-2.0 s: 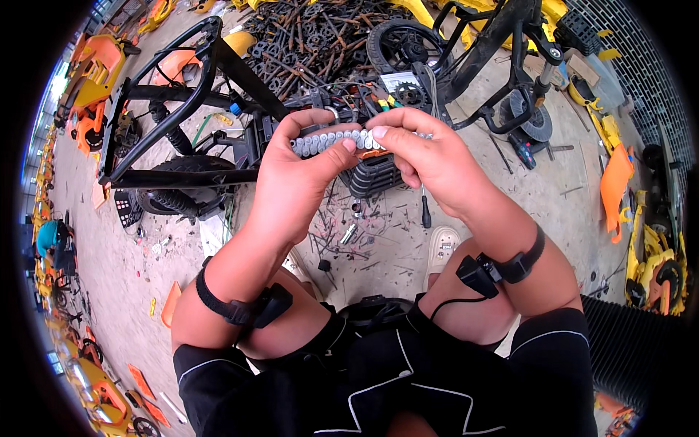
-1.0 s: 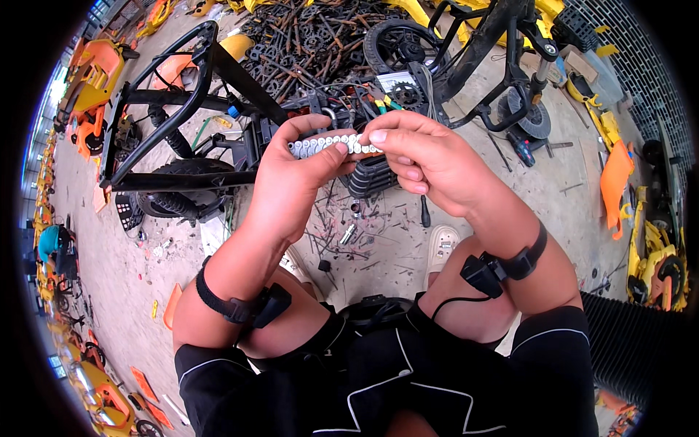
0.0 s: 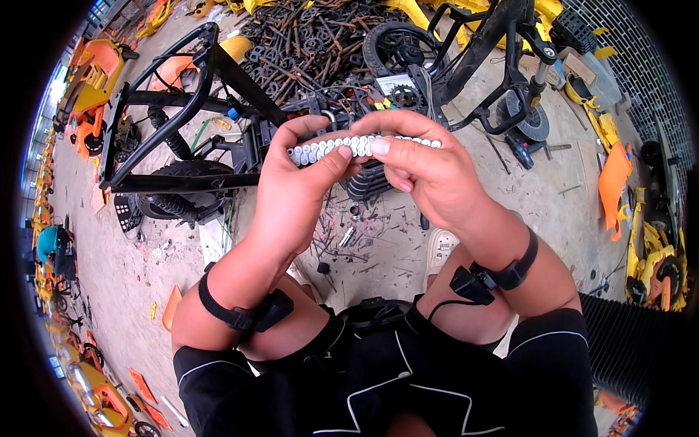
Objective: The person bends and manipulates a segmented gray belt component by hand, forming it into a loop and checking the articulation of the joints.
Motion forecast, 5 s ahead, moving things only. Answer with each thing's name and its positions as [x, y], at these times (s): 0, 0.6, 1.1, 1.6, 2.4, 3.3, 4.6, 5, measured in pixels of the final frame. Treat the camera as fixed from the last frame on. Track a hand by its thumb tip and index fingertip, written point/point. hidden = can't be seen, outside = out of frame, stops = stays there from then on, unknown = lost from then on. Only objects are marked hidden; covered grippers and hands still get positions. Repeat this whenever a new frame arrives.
gray segmented chain belt: [362, 145] [358, 139] [361, 133] [368, 129] [365, 135] [362, 148] [359, 163] [362, 155]
left hand: [344, 148]/[327, 123] [341, 146]/[312, 108] [344, 149]/[310, 103] [332, 147]/[316, 98] [349, 177]/[348, 95] [357, 179]/[356, 115] [344, 181]/[363, 148] [350, 173]/[364, 143]
right hand: [378, 141]/[357, 129] [373, 145]/[350, 133] [374, 143]/[358, 131] [385, 138]/[367, 134] [381, 142]/[361, 135] [376, 158]/[358, 147] [372, 175]/[362, 130] [373, 171]/[375, 137]

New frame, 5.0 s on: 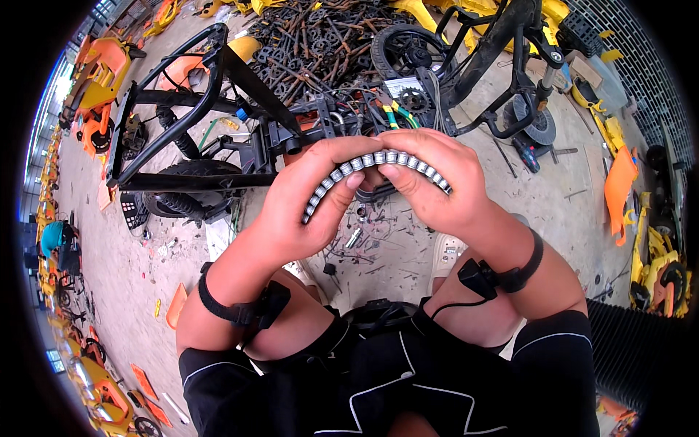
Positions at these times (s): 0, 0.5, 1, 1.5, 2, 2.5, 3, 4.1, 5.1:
gray segmented chain belt: [371, 158] [380, 168] [382, 173] [381, 170] [376, 152] [373, 148] [372, 152] [377, 161] [378, 161]
left hand: [360, 176]/[374, 146] [359, 188]/[347, 159] [358, 192]/[362, 163] [360, 189]/[367, 162] [363, 170]/[375, 142] [362, 164]/[372, 148] [365, 177]/[368, 123] [359, 180]/[383, 133] [361, 178]/[380, 132]
right hand: [382, 174]/[384, 141] [393, 179]/[399, 154] [390, 190]/[400, 160] [395, 182]/[398, 161] [386, 163]/[383, 133] [385, 161]/[380, 140] [383, 161]/[376, 119] [393, 176]/[375, 142] [394, 172]/[380, 143]

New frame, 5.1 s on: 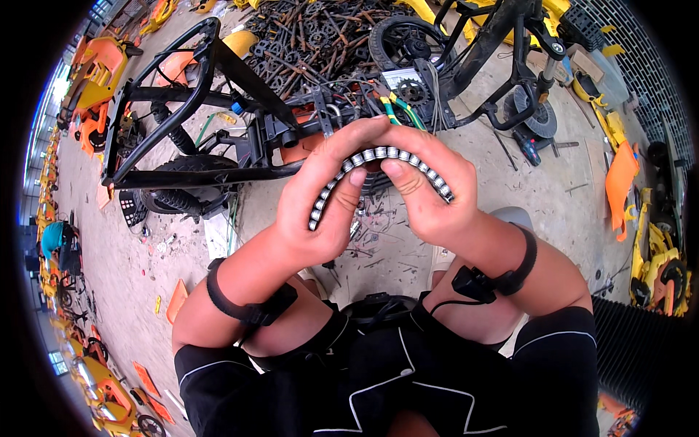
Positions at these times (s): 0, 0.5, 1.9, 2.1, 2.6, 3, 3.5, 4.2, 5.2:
gray segmented chain belt: [372, 153] [373, 150] [377, 146] [378, 145] [377, 143] [376, 143] [377, 142] [371, 150] [372, 170]
right hand: [389, 164]/[373, 134] [388, 160]/[375, 128] [388, 158]/[381, 131] [388, 156]/[382, 130] [386, 153]/[382, 128] [385, 153]/[382, 129] [383, 153]/[381, 129] [382, 159]/[383, 112] [380, 179]/[383, 136]

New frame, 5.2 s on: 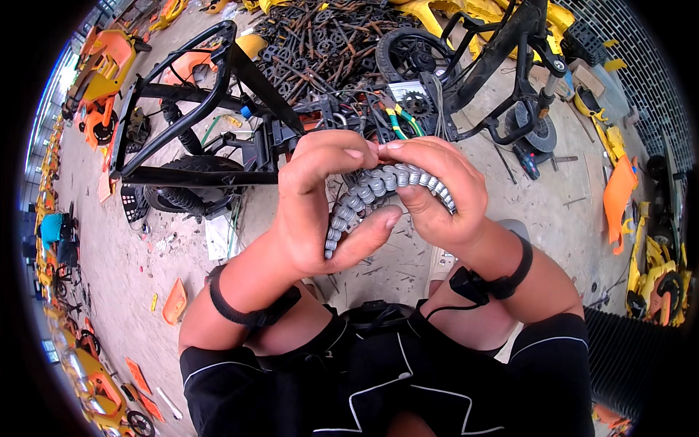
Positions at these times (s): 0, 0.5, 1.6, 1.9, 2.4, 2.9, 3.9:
gray segmented chain belt: [381, 179] [370, 158] [370, 155] [376, 155] [378, 144] [373, 124] [370, 115]
left hand: [390, 211]/[358, 155] [363, 173]/[373, 138] [361, 164]/[375, 138] [365, 172]/[380, 141] [367, 157]/[377, 140] [363, 135]/[364, 124] [366, 132]/[371, 115]
right hand: [387, 188]/[392, 148] [382, 170]/[397, 155] [372, 176]/[369, 158] [382, 171]/[382, 154] [385, 159]/[382, 148] [382, 136]/[386, 138] [386, 128]/[388, 124]

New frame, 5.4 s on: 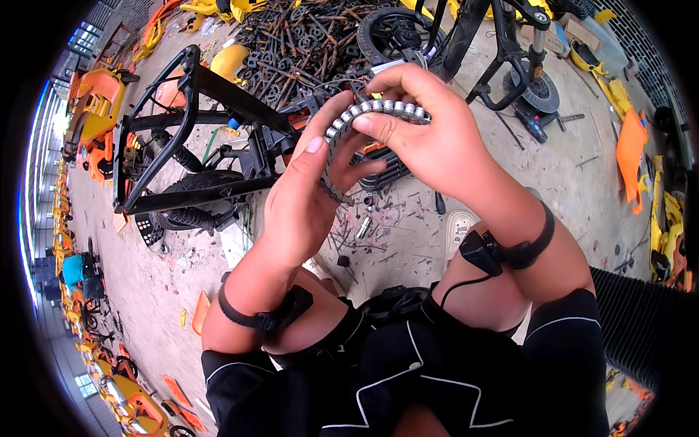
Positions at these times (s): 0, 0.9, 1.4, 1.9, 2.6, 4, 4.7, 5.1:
gray segmented chain belt: [355, 111] [350, 127] [339, 127] [348, 109] [348, 108] [367, 112] [364, 111] [360, 118]
left hand: [308, 128]/[344, 99] [321, 140]/[357, 155] [309, 139]/[345, 142] [296, 150]/[323, 116] [332, 152]/[352, 147] [305, 137]/[312, 143] [319, 149]/[315, 133] [319, 159]/[313, 140]
right hand: [360, 122]/[377, 100] [358, 135]/[351, 121] [348, 134]/[342, 120] [358, 115]/[351, 105] [359, 114]/[357, 102] [372, 116]/[350, 109] [372, 113]/[354, 105] [371, 122]/[352, 116]

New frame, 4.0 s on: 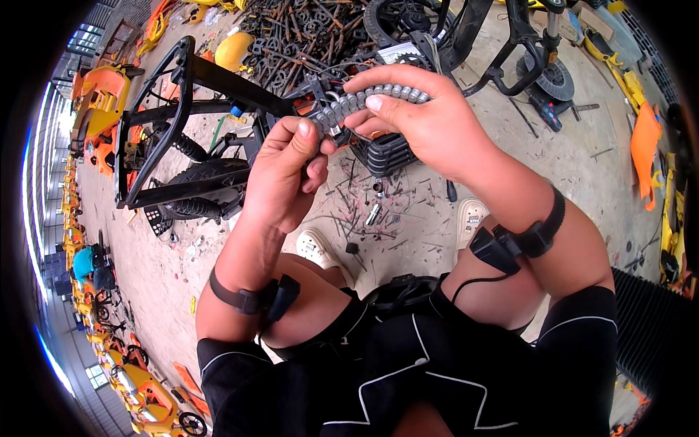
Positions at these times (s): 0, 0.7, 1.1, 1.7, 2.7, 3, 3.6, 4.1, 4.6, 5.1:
gray segmented chain belt: [369, 95] [366, 94] [362, 102] [366, 106] [374, 92] [371, 100] [366, 114] [365, 111] [372, 98] [367, 104]
left hand: [303, 124]/[311, 130] [319, 135]/[315, 119] [320, 147]/[312, 126] [314, 118]/[310, 113] [316, 133]/[308, 116] [315, 146]/[301, 120] [324, 168]/[314, 143] [305, 135]/[296, 114] [307, 120]/[308, 95] [299, 127]/[304, 105]
right hand: [374, 99]/[350, 92] [375, 96]/[355, 88] [374, 106]/[354, 100] [376, 105]/[360, 95] [389, 89]/[372, 81] [386, 92]/[368, 89] [382, 107]/[360, 102] [386, 101]/[365, 97] [395, 99]/[375, 89] [386, 99]/[365, 91]

